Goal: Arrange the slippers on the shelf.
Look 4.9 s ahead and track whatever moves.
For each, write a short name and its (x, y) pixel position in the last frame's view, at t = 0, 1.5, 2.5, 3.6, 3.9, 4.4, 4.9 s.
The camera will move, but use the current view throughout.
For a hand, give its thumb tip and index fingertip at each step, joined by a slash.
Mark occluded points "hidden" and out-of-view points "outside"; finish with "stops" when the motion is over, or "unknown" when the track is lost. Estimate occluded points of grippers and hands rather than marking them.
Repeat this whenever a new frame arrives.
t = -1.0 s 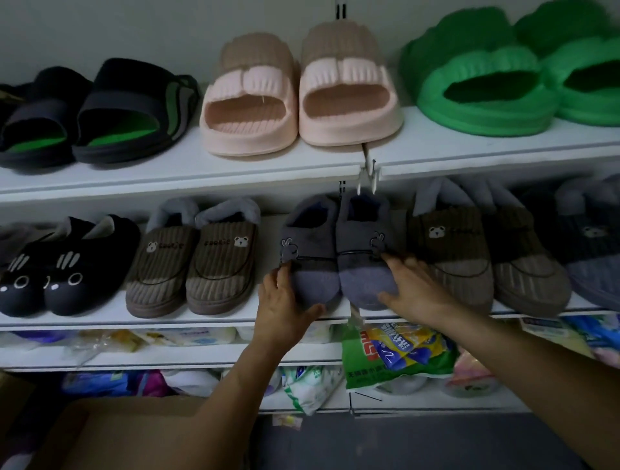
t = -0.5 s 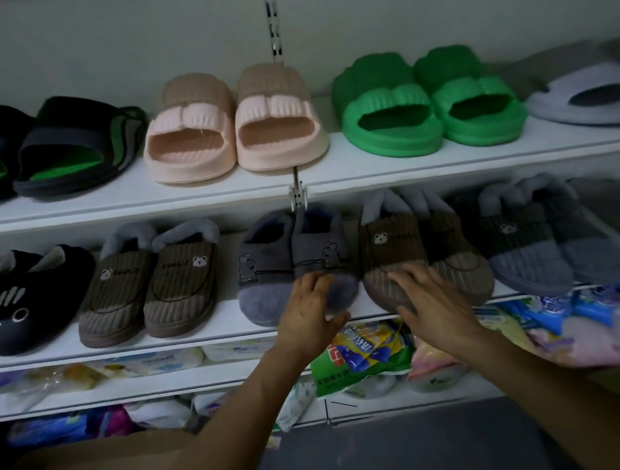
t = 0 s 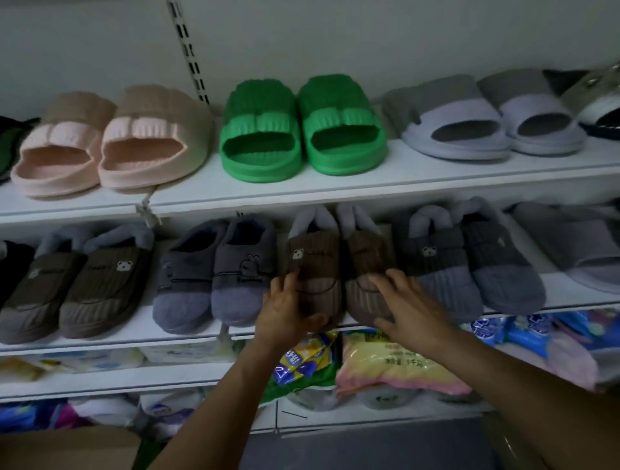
gray ribbed bear slipper: (436, 264) (443, 257) (474, 255) stops
gray ribbed bear slipper: (496, 256) (496, 251) (512, 246) stops
thin gray slide sandal: (573, 246) (573, 246) (573, 246) (587, 246) (591, 244) stops
thin gray slide sandal: (608, 225) (608, 225) (608, 225) outside stops
left hand: (323, 318)/(297, 270) (466, 324)/(443, 263) outside/(616, 263) outside outside outside outside
right hand: (375, 320)/(371, 275) (505, 314)/(500, 260) outside outside outside outside outside

